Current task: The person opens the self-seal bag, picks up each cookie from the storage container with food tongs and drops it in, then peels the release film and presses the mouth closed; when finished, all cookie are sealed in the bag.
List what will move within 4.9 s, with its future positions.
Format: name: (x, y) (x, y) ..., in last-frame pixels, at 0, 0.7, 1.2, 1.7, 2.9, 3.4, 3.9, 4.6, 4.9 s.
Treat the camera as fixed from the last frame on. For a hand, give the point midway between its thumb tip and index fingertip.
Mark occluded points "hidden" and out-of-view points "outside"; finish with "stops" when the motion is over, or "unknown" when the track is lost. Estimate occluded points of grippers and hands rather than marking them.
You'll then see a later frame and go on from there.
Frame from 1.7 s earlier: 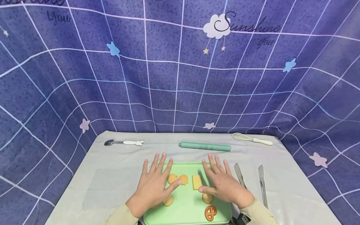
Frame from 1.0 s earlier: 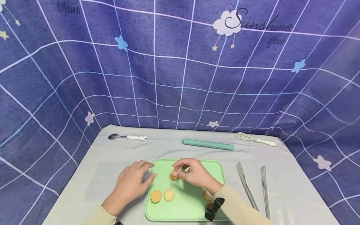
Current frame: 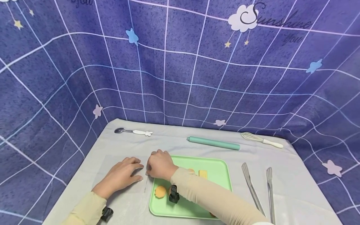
clear plastic self-seal bag: (122, 176) (123, 175) (123, 174) (124, 171) (130, 171) stops
metal food tongs: (262, 192) (262, 192) (262, 192) (262, 192) (262, 192) (262, 194) (262, 192) (225, 189) (225, 188)
left hand: (138, 172) (138, 171) (136, 171) (134, 166) (136, 171) (137, 173) stops
right hand: (144, 172) (145, 174) (145, 174) (145, 173) (251, 178) (261, 196) (261, 195) (226, 194) (225, 193)

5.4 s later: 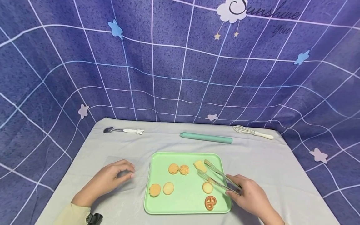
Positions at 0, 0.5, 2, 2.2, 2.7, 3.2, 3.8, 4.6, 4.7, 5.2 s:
clear plastic self-seal bag: (122, 174) (121, 175) (121, 178) (121, 179) (124, 181) (124, 180) (128, 180) stops
metal food tongs: (220, 179) (219, 177) (155, 176) (150, 177) (147, 180) (148, 178) (199, 173) (232, 184) (233, 182) (234, 178)
rectangular yellow cookie: (200, 166) (199, 166) (137, 174) (133, 175) (127, 184) (133, 181) stops
plain round pale cookie: (208, 187) (208, 187) (208, 187) (208, 187) (208, 187) (208, 187) (208, 187) (208, 186) (208, 184) (211, 176)
right hand: (222, 184) (221, 183) (162, 179) (159, 179) (157, 179) (158, 180) (201, 177) (233, 186) (234, 184) (236, 181)

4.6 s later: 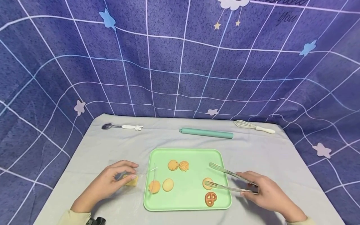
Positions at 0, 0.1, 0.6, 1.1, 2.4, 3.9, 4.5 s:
metal food tongs: (232, 181) (233, 179) (234, 175) (238, 171) (232, 174) (152, 175) (145, 175)
plain round pale cookie: (208, 183) (209, 181) (211, 173) (213, 167) (211, 168) (129, 178) (126, 185)
right hand: (234, 183) (235, 182) (236, 178) (241, 175) (235, 178) (158, 173) (154, 173)

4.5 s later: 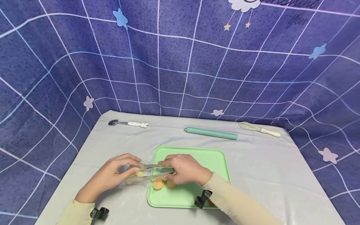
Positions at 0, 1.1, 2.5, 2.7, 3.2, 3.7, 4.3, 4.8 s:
metal food tongs: (150, 172) (238, 182) (236, 179) (234, 179) (232, 179) (229, 179) (226, 179) (225, 178)
pretzel-shaped cookie: (212, 202) (212, 195) (211, 179) (211, 179) (208, 178) (205, 178) (202, 178) (199, 180)
right hand: (159, 170) (241, 183) (239, 181) (237, 181) (236, 180) (233, 180) (229, 181) (227, 181)

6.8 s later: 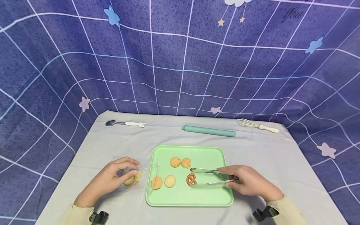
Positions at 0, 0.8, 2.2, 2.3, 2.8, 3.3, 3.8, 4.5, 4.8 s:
metal food tongs: (215, 177) (211, 176) (200, 173) (200, 173) (196, 172) (174, 172) (155, 172) (178, 166) (201, 161)
pretzel-shaped cookie: (192, 180) (188, 179) (178, 176) (178, 176) (175, 174) (152, 176) (135, 177) (137, 180) (137, 180)
right hand: (218, 177) (215, 176) (203, 172) (202, 172) (200, 171) (178, 171) (160, 169) (181, 165) (203, 162)

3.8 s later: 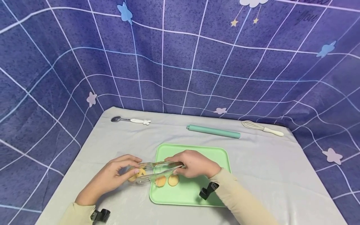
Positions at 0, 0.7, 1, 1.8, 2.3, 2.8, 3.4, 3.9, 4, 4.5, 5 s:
metal food tongs: (160, 170) (183, 165) (206, 161) (217, 159) (211, 160) (210, 161) (209, 162) (209, 163) (210, 164) (212, 168) (206, 164)
ridged orange cookie: (191, 162) (191, 162) (191, 162) (192, 159) (191, 159) (191, 160) (190, 161) (193, 168) (193, 168) (193, 168) (185, 169)
right hand: (166, 167) (186, 164) (208, 162) (220, 160) (215, 160) (214, 162) (212, 162) (212, 164) (212, 165) (215, 168) (209, 165)

